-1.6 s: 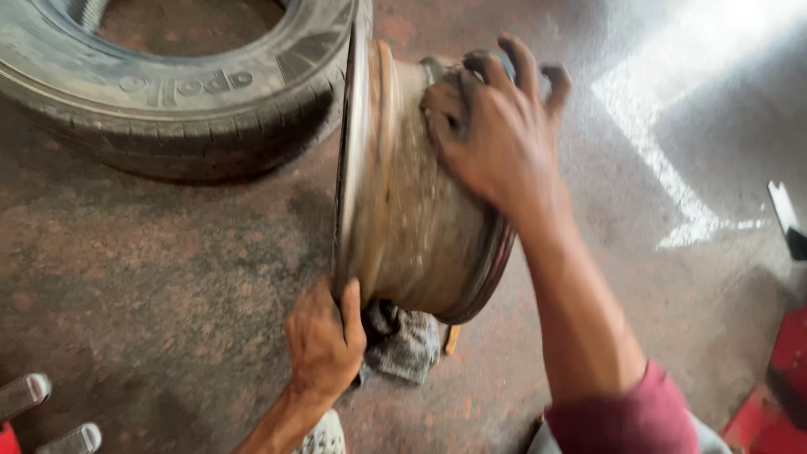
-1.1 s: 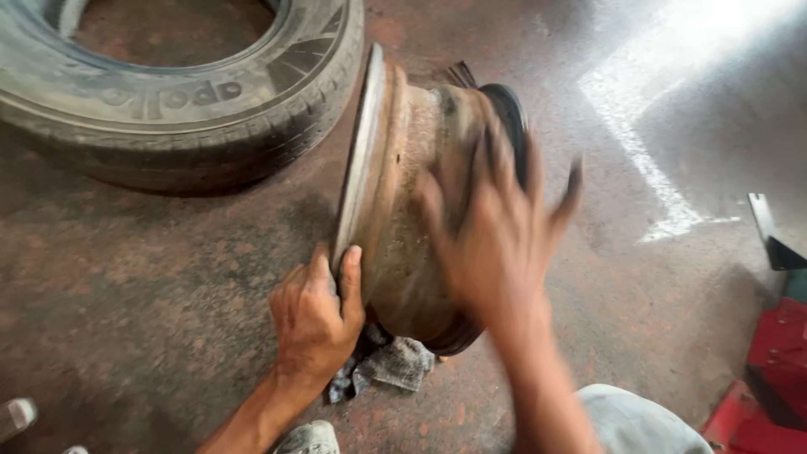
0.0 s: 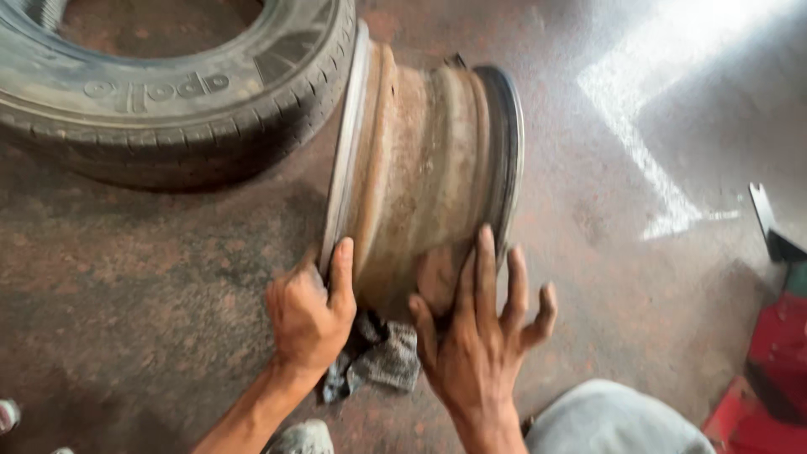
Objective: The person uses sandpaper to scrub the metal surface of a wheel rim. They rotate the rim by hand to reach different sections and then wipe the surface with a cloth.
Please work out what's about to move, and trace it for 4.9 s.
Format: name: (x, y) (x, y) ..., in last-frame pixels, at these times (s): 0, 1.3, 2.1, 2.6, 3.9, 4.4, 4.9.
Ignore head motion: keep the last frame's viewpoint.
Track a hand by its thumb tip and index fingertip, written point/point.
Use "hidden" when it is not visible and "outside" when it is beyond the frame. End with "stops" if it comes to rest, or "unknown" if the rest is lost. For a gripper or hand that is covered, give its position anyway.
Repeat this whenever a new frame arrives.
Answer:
rusty metal wheel rim: (422, 183) (418, 169) (430, 189) (412, 200) (415, 167) (417, 156) (428, 149)
piece of brown sandpaper: (441, 275) (441, 173) (454, 167) hidden hidden hidden hidden
left hand: (349, 241)/(338, 260) (363, 239)/(360, 268) (488, 290)/(466, 209) (522, 309)/(471, 210) (522, 234)/(495, 169) (511, 165)/(493, 121) (503, 259)/(495, 204)
right hand: (407, 289)/(474, 235) (416, 192)/(469, 129) (448, 212)/(480, 139) (520, 175)/(515, 143) (554, 147)/(531, 120) (553, 193)/(469, 228) (589, 184)/(473, 174)

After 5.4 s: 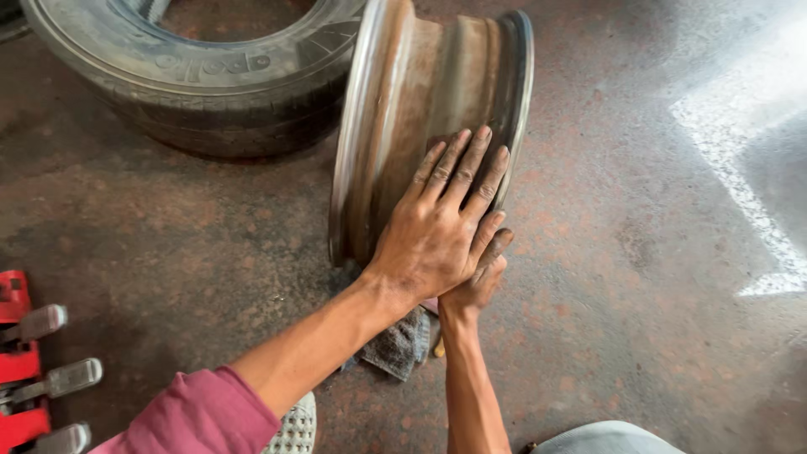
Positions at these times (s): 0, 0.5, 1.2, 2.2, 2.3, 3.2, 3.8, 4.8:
rusty metal wheel rim: (431, 139) (444, 161) (444, 150) (449, 143) (451, 142) (454, 137) (467, 119) (463, 161)
left hand: (504, 214)/(497, 149) (559, 81)/(527, 110) (509, 198)/(519, 146) (505, 175)/(526, 135) (497, 199)/(514, 156) (492, 206)/(508, 168) (532, 139)/(549, 90) (570, 120)/(578, 85)
right hand: (507, 233)/(452, 236) (546, 228)/(553, 211) (559, 210)/(530, 174) (566, 161)/(529, 133) (564, 164)/(508, 140) (572, 138)/(548, 118) (528, 210)/(474, 217) (580, 183)/(513, 203)

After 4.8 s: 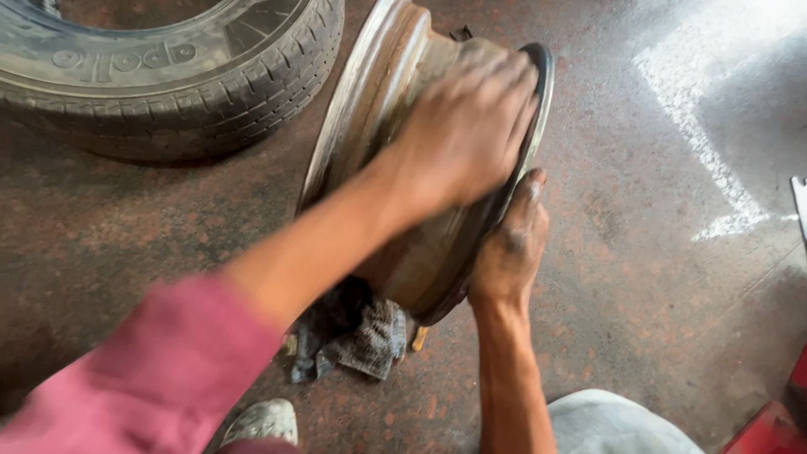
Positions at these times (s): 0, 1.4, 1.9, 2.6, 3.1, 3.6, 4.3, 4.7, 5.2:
rusty metal wheel rim: (422, 161) (432, 143) (418, 156) (426, 167) (426, 161) (425, 173) (450, 154) (447, 143) (450, 109)
left hand: (528, 109)/(533, 70) (515, 119)/(519, 98) (461, 262)/(475, 212) (517, 161)/(532, 115) (436, 233)/(492, 202) (473, 258)/(504, 217) (539, 75)/(541, 44) (502, 138)/(531, 95) (503, 128)/(514, 85)
right hand: (545, 177)/(479, 200) (557, 16)/(545, 13) (542, 16)/(529, 29) (528, 265)/(572, 201) (525, 256)/(481, 224) (496, 276)/(535, 183) (560, 203)/(555, 132) (620, 152)/(563, 83) (591, 158)/(562, 86)

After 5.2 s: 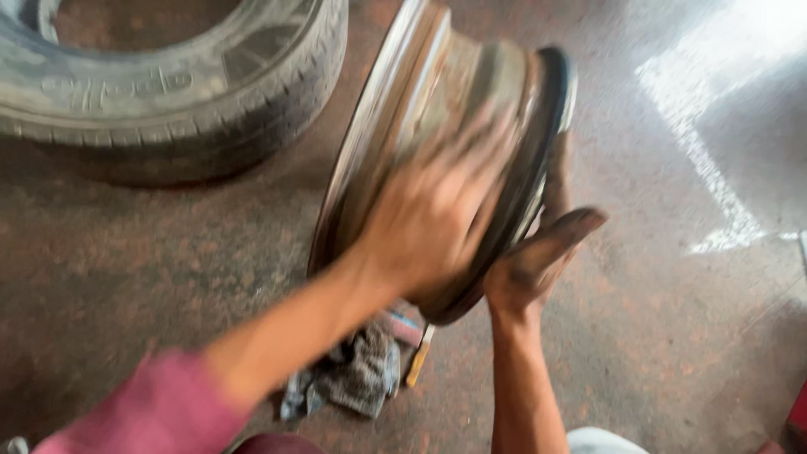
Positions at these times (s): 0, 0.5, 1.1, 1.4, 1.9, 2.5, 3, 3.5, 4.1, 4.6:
rusty metal wheel rim: (441, 161) (431, 181) (467, 136) (476, 133) (470, 132) (465, 161) (449, 155) (430, 205) (438, 231) (431, 222)
piece of brown sandpaper: hidden hidden (465, 166) (458, 154) (435, 170) (463, 108) (424, 184) (408, 231) (464, 235) (489, 166)
left hand: (498, 179)/(510, 134) (448, 287)/(467, 231) (415, 213)/(442, 121) (397, 179)/(380, 166) (396, 196)/(382, 186) (382, 228)/(364, 212) (373, 191)/(362, 209) (357, 222)/(358, 246) (359, 234)/(355, 241) (359, 215)/(347, 209)
right hand: (594, 232)/(562, 137) (587, 200)/(557, 131) (427, 220)/(484, 167) (428, 194)/(492, 153) (410, 197)/(456, 142) (436, 133)/(469, 86) (376, 233)/(424, 171) (384, 287)/(419, 241) (449, 272)/(474, 223) (484, 162)/(484, 134)

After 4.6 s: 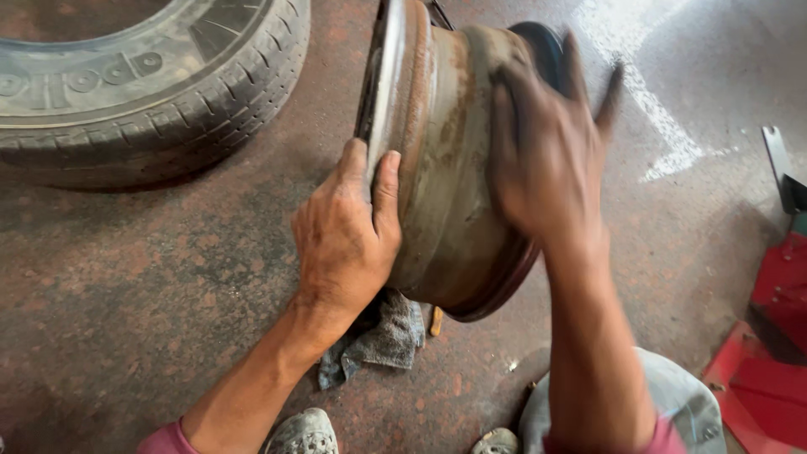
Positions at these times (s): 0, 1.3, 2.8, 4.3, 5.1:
rusty metal wheel rim: (460, 158) (469, 136) (449, 145) (454, 170) (453, 177)
piece of brown sandpaper: (507, 95) (460, 84) (399, 173) (439, 75) (418, 63)
left hand: (390, 160)/(369, 160) (401, 82)/(400, 96) (364, 149)/(374, 133) (375, 267)/(374, 265) (372, 219)/(366, 172)
right hand: (505, 91)/(497, 64) (449, 131)/(445, 84) (399, 225)/(386, 168) (426, 71)/(445, 71) (399, 70)/(420, 61)

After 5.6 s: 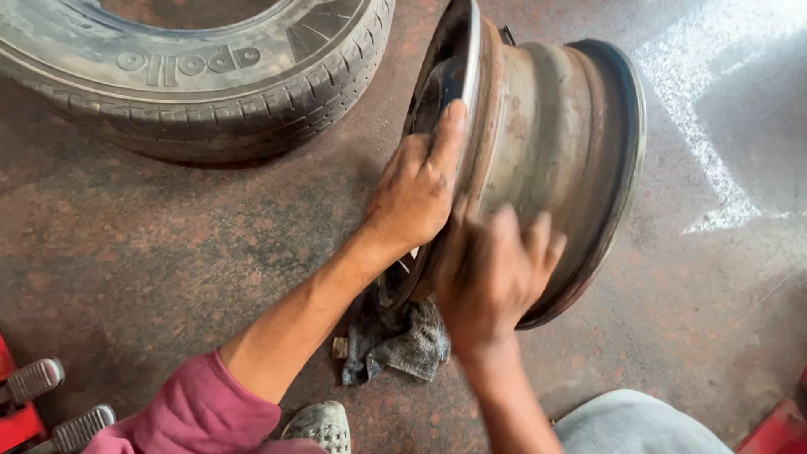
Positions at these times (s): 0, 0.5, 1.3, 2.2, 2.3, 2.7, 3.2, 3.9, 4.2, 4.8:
rusty metal wheel rim: (517, 164) (516, 143) (512, 183) (515, 180) (506, 190) (517, 162) (518, 161) (520, 166) (528, 165) (527, 161)
piece of brown sandpaper: (467, 227) (485, 188) (510, 134) (500, 127) (471, 203) (491, 203) (495, 240) (543, 221) (579, 134) (581, 59)
left hand: (447, 160)/(453, 102) (422, 245)/(421, 244) (435, 220)/(432, 255) (419, 254)/(417, 240) (422, 258)/(421, 242) (435, 208)/(425, 249) (445, 181)/(441, 224) (445, 174)/(438, 229) (445, 185)/(432, 224) (449, 173)/(433, 214)
right hand: (466, 204)/(481, 193) (506, 3)/outside (509, 133)/(524, 129) (490, 162)/(491, 144) (470, 221)/(479, 188) (493, 220)/(505, 182) (497, 245)/(513, 230) (531, 238)/(559, 211) (555, 147)/(589, 108) (562, 62)/(585, 47)

